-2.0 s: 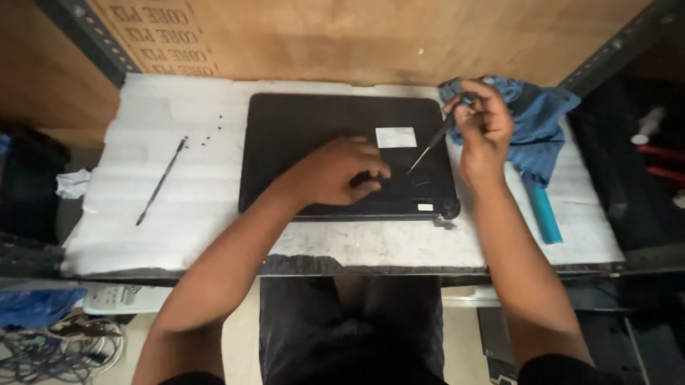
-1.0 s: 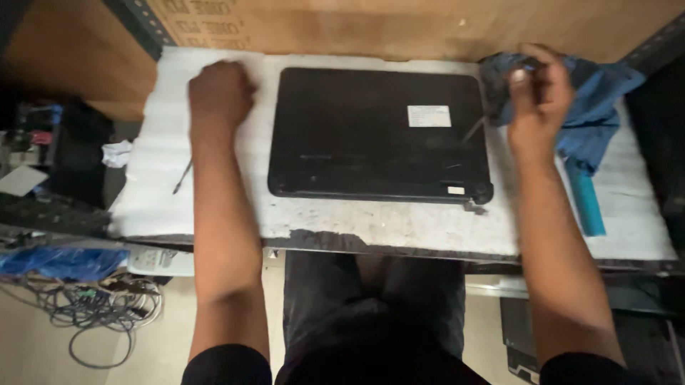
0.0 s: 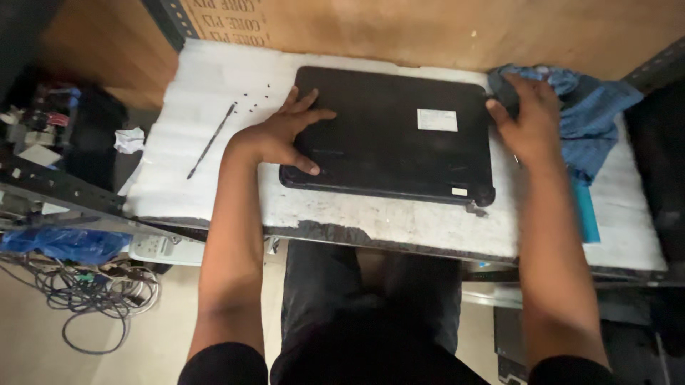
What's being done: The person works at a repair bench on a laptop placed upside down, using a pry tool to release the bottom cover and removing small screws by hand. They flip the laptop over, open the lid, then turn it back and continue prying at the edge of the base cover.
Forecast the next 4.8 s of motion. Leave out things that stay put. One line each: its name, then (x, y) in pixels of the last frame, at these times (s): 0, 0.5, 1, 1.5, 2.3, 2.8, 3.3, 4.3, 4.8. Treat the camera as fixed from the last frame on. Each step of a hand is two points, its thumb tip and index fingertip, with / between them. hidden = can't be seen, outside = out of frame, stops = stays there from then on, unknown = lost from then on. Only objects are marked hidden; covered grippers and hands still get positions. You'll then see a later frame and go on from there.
long black laptop battery: (393, 190) (393, 190) (384, 199) (372, 200) (376, 197) (385, 197) (390, 195) (404, 203) (404, 204)
left hand: (309, 179)/(331, 116) (323, 195)/(333, 119) (295, 192)/(304, 116) (296, 186)/(306, 112) (320, 145)/(316, 94) (336, 148)/(332, 96) (352, 158)/(346, 96) (439, 194)/(474, 142) (453, 195)/(488, 137)
right hand: (489, 105)/(509, 76) (373, 222)/(365, 187) (308, 214)/(311, 194) (286, 203)/(307, 188) (379, 198)/(409, 182) (392, 200)/(428, 184) (441, 169)/(450, 180) (465, 197)/(477, 200) (478, 194)/(488, 197)

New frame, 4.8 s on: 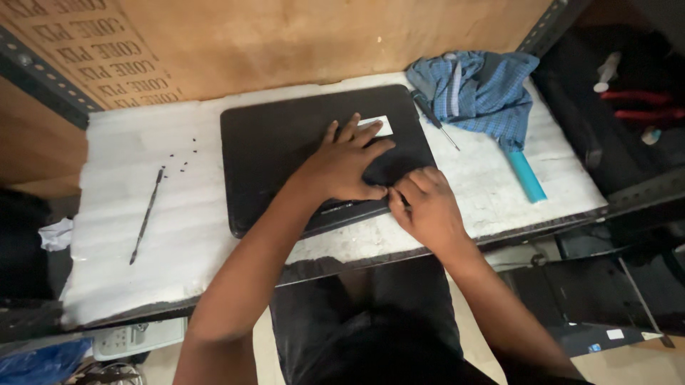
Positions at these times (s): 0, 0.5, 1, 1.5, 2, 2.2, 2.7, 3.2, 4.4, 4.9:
black laptop: (326, 156) (331, 151) (331, 151) (331, 152) (333, 149) (335, 150) (341, 140) (342, 138) (325, 140) (337, 133)
long black laptop battery: (349, 214) (359, 215) (347, 222) (437, 129) (476, 120) (470, 124) (482, 112) stops
left hand: (379, 198)/(390, 144) (385, 194)/(397, 138) (321, 114)/(302, 80) (243, 88)/(231, 93) (241, 92)/(221, 92) (238, 93)/(224, 100) (230, 97)/(229, 89) (248, 95)/(241, 94) (237, 88)/(228, 82) (251, 75)/(246, 73)
right hand: (392, 193)/(399, 193) (401, 193)/(413, 196) (372, 233)/(387, 206) (453, 155)/(470, 149) (495, 157)/(500, 143) (486, 154)/(492, 152) (365, 85)/(363, 69) (381, 83)/(387, 67) (452, 85)/(437, 68) (386, 79)/(386, 63)

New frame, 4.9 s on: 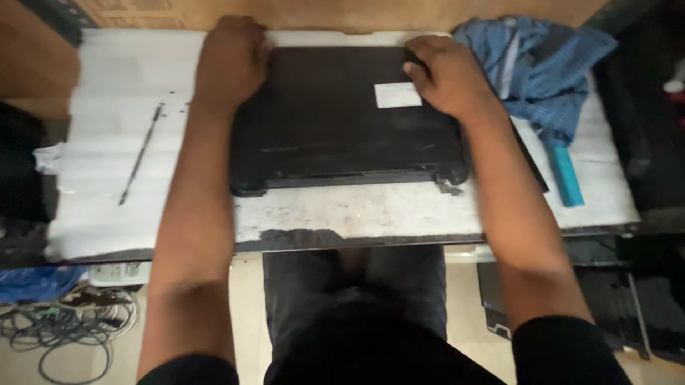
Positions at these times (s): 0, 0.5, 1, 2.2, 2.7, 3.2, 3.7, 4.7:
left hand: (268, 43)/(263, 40) (259, 34)/(253, 35) (267, 33)/(257, 32) (262, 26)/(256, 29) (262, 25)/(256, 31) (258, 24)/(255, 24) stops
right hand: (408, 67)/(411, 50) (399, 45)/(403, 40) (312, 34)/(311, 19) (288, 19)/(298, 13) (289, 28)/(294, 23) (266, 12)/(286, 20) (277, 7)/(291, 16) (267, 11)/(281, 16)

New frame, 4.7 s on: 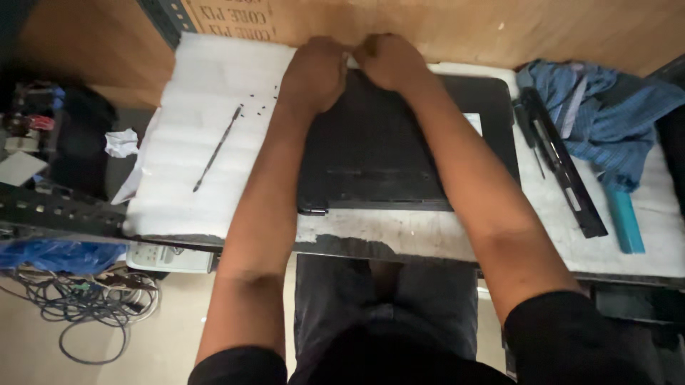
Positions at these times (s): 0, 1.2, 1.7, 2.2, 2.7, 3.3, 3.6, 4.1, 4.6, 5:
black laptop: (409, 141) (400, 144) (399, 146) (398, 150) (401, 149) (406, 150) (407, 149) (425, 138) (442, 141) (438, 148)
left hand: (344, 55)/(343, 57) (341, 58)/(335, 62) (338, 62)/(333, 66) (337, 63)/(332, 63) (339, 62)/(334, 65) (340, 66)/(337, 66) (347, 61)/(344, 62) (338, 34)/(339, 35) (144, 49)/outside (136, 64)/outside
right hand: (356, 45)/(363, 49) (411, 49)/(422, 60) (429, 60)/(440, 68) (441, 55)/(439, 53) (448, 53)/(450, 59) (477, 54)/(475, 60) (477, 55)/(477, 57) (549, 42)/(549, 70) outside/(628, 37) outside/(614, 68)

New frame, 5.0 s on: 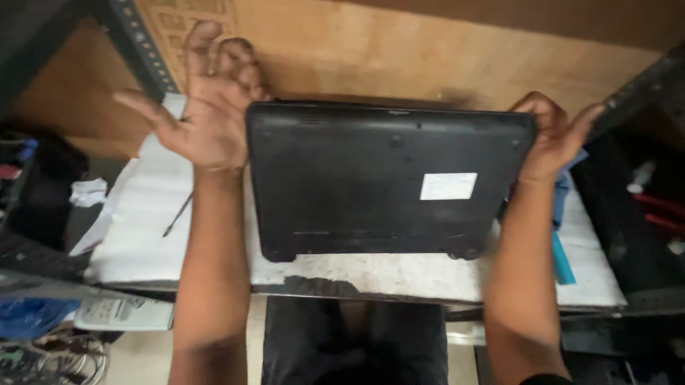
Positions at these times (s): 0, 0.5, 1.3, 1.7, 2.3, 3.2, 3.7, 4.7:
black laptop: (385, 182) (375, 180) (377, 176) (379, 169) (373, 169) (367, 165) (366, 165) (360, 164)
left hand: (116, 105)/(212, 43) (133, 104)/(204, 62) (142, 90)/(228, 54) (153, 71)/(239, 46) (155, 83)/(233, 44) (159, 86)/(237, 63) (170, 84)/(249, 65) (171, 81)/(246, 71)
right hand: (599, 112)/(521, 121) (588, 111)/(498, 126) (566, 108)/(490, 114) (549, 98)/(490, 108) (544, 91)/(482, 101) (434, 163)/(466, 85) (408, 164)/(475, 81) (427, 132)/(459, 91)

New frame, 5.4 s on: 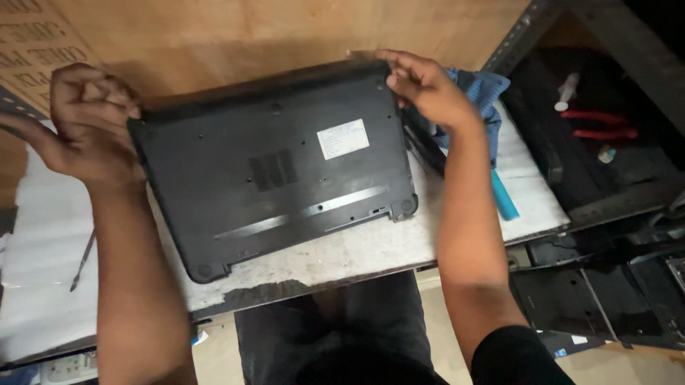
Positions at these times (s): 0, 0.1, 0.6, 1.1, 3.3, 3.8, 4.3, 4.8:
black laptop: (278, 167) (277, 168) (288, 166) (289, 165) (299, 157) (278, 172) (281, 177) (297, 167)
left hand: (4, 135)/(105, 103) (7, 134)/(104, 104) (42, 125)/(115, 99) (61, 119)/(114, 101) unknown
right hand: (389, 82)/(376, 60) (392, 96)/(380, 62) (411, 98)/(399, 79) (412, 102)/(401, 85) (412, 93)/(406, 80) (396, 105)/(390, 91) (389, 113)/(380, 100) (395, 98)/(398, 102)

